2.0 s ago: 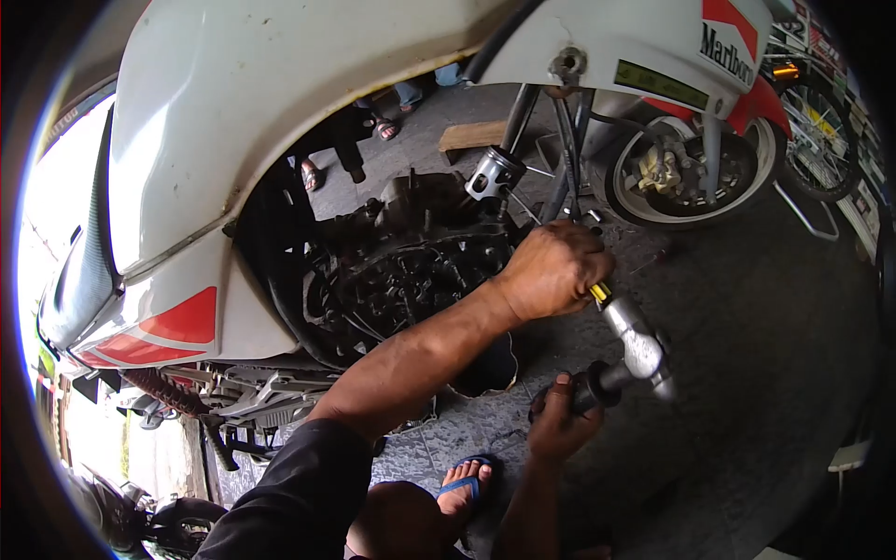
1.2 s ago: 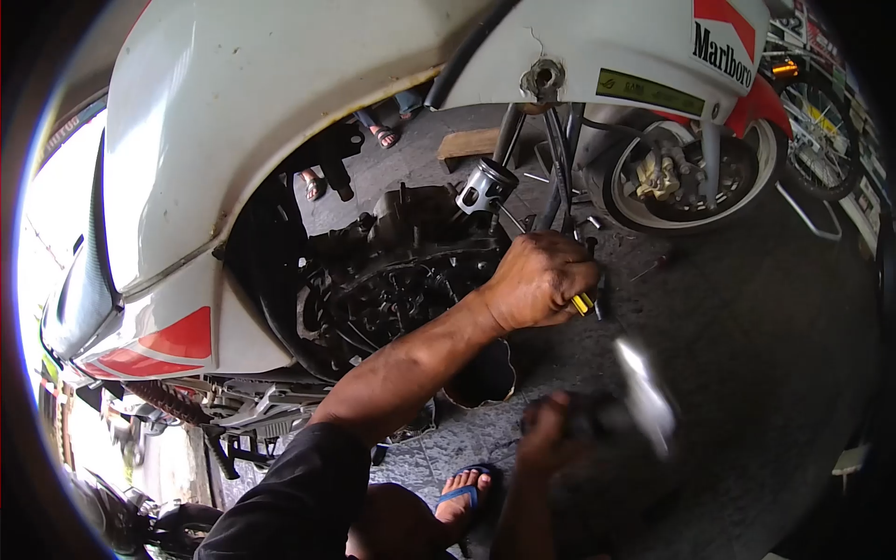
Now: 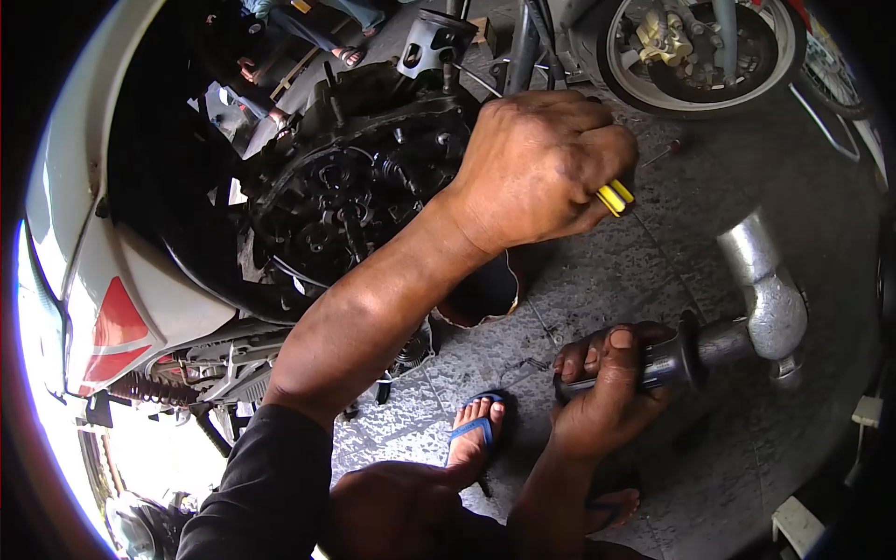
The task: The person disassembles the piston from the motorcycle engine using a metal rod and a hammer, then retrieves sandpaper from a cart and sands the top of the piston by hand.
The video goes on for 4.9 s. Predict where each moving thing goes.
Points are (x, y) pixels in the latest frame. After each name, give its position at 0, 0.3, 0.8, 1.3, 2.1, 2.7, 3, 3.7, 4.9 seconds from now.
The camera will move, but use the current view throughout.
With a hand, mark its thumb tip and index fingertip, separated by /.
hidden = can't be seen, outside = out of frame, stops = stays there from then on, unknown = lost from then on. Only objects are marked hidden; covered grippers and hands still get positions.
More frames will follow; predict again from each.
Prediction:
ball-peen hammer with black grip: (717, 344) (716, 339) (631, 307) (698, 386) (657, 319) (619, 295) (708, 342) (691, 315) (699, 307)
yellow-handled screwdriver: (610, 195) (590, 169) (584, 160) (578, 153) (578, 162) (573, 151) (586, 159) (585, 160) (607, 176)
left hand: (604, 192)/(610, 160) (602, 166)/(597, 138) (583, 161)/(580, 124) (584, 159)/(576, 123) (584, 162)/(584, 132) (577, 129)/(561, 119) (582, 148)/(578, 126) (599, 139)/(582, 122) (611, 151)/(601, 132)
right hand: (619, 328)/(630, 320) (616, 328)/(629, 316) (562, 315)/(580, 323) (595, 317)/(609, 323) (576, 314)/(594, 315) (563, 310)/(589, 304) (607, 314)/(619, 318) (600, 312)/(614, 312) (610, 314)/(633, 308)

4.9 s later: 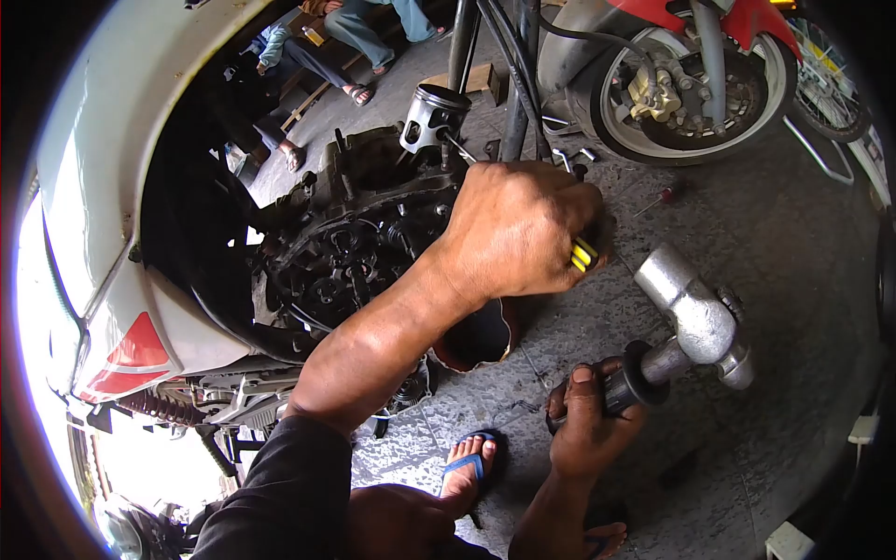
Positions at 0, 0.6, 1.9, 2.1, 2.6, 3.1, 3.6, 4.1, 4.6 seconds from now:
ball-peen hammer with black grip: (662, 364) (649, 361) (700, 360) (710, 362) (708, 360) (699, 359) (635, 370) (590, 345) (613, 373)
yellow-handled screwdriver: (580, 253) (551, 224) (583, 268) (590, 285) (573, 231) (559, 235) (539, 242) (534, 232) (550, 236)
left hand: (585, 231)/(576, 214) (557, 213)/(558, 192) (584, 244)/(576, 227) (593, 254)/(584, 239) (580, 206)/(566, 196) (591, 228)/(561, 205) (562, 209)/(552, 196) (556, 173)/(533, 190) (578, 190)/(554, 191)
right hand: (580, 371)/(602, 364) (571, 372)/(592, 365) (609, 364)/(628, 358) (624, 365)/(642, 359) (627, 367)/(643, 361) (616, 367)/(635, 358) (565, 379)/(604, 358) (528, 360)/(560, 336) (546, 376)/(580, 363)

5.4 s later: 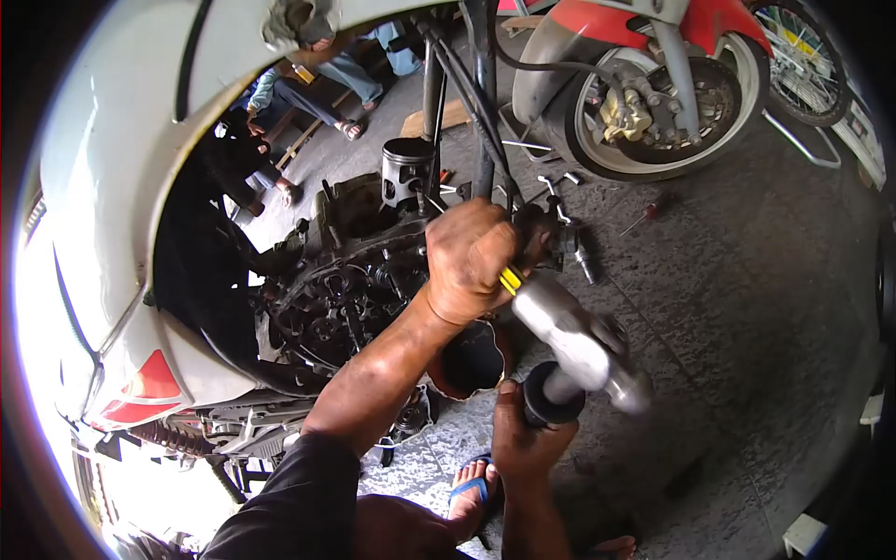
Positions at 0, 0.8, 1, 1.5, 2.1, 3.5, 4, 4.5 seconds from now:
ball-peen hammer with black grip: (561, 386) (616, 428) (655, 443) (649, 409) (646, 406) (657, 388) (618, 382) (613, 431)
yellow-handled screwdriver: (510, 279) (479, 253) (526, 284) (523, 281) (522, 280) (526, 286) (515, 285) (507, 287)
left hand: (532, 231)/(507, 248) (508, 208)/(485, 228) (546, 247)/(523, 251) (555, 259)/(520, 253) (543, 272)/(522, 249) (523, 282)/(514, 258) (516, 279)/(507, 256) (518, 270)/(500, 262)
right hand: (515, 402)/(561, 375) (533, 402)/(560, 394) (567, 419)/(592, 411) (567, 405)/(588, 396) (570, 407)/(596, 400) (579, 399)/(596, 393) (553, 395)/(572, 391) (540, 396)/(566, 392)

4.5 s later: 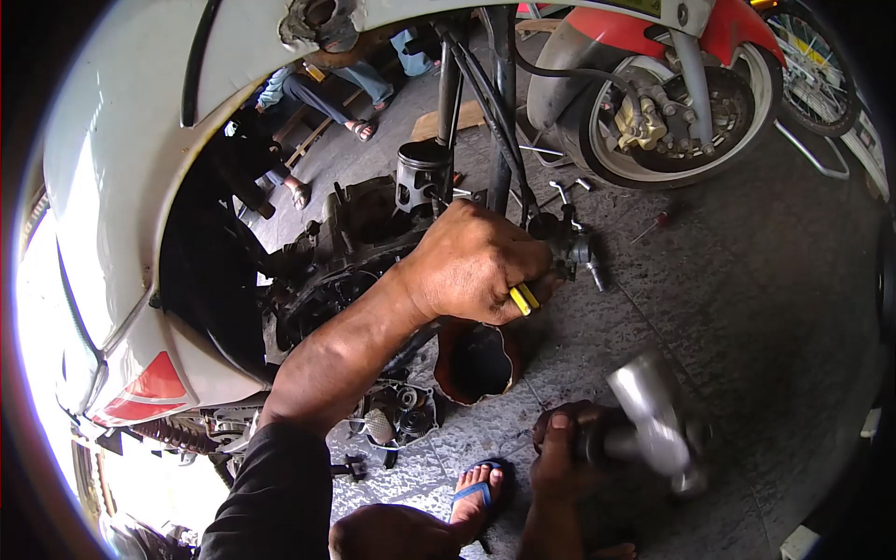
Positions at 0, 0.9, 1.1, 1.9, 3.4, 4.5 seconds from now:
ball-peen hammer with black grip: (622, 442) (650, 405) (639, 408) (655, 412) stops
yellow-handled screwdriver: (522, 298) (620, 442) (601, 371) hidden hidden hidden
left hand: (534, 281)/(516, 273) (612, 443)/(618, 424) (594, 380)/(605, 364) (657, 500)/(675, 477) (648, 530)/(660, 515) (645, 532)/(659, 515)
right hand: (550, 406)/(576, 402) (634, 400)/(633, 408) (633, 416)/(628, 421) outside unknown

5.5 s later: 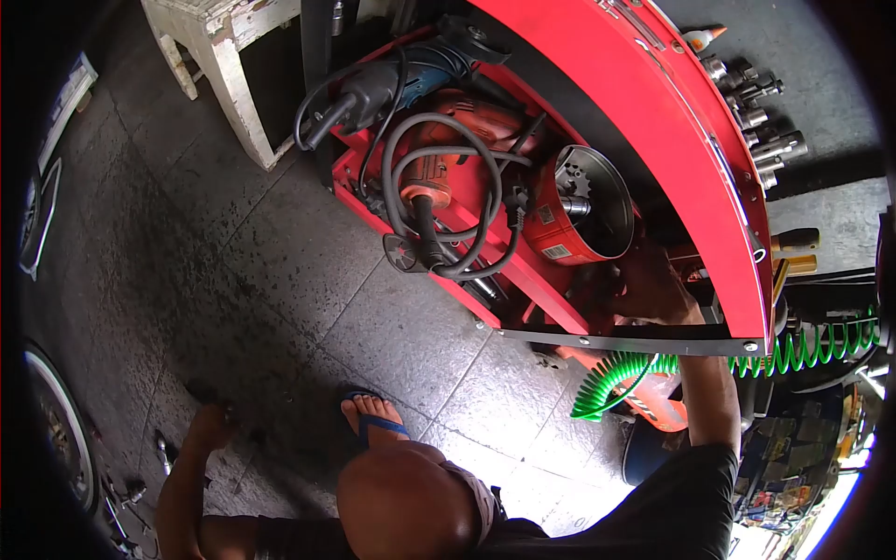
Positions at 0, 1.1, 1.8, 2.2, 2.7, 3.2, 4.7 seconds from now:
right hand: (614, 286)/(615, 273) (613, 287)/(611, 270) (606, 281)/(598, 253) (597, 287)/(593, 252) (603, 293)/(604, 269) (608, 281)/(602, 272) unknown

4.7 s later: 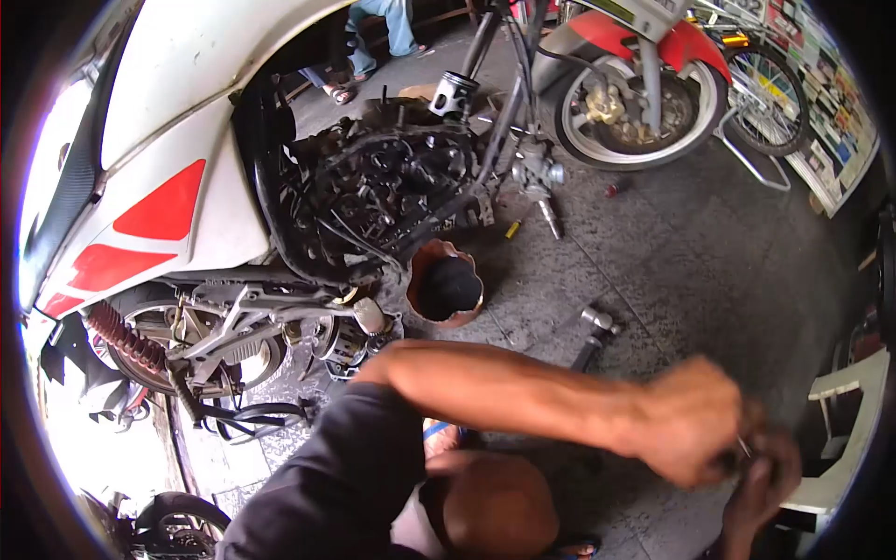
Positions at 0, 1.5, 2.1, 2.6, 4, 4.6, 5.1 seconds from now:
ball-peen hammer with black grip: (592, 344) (618, 231) (582, 224) (620, 248) hidden hidden (441, 241)
metal rod: (743, 448) (512, 153) (529, 150) (530, 152) (459, 216) (444, 195) (505, 143)
silver piston: (452, 97) (452, 97) (452, 97) (452, 97) (452, 97) (447, 82) (453, 76)
left hand: (719, 473)/(735, 435) (536, 158)/(515, 148) (538, 146)/(536, 130) (538, 150)/(531, 135) (482, 181)/(463, 186) (468, 165)/(438, 183) (527, 136)/(502, 124)
right hand: (756, 449)/(762, 429) (581, 245)/(593, 245) (545, 236)/(554, 241) (547, 235)/(551, 245) (457, 81)/(483, 79) (445, 65)/(456, 73) (454, 61)/(459, 75)

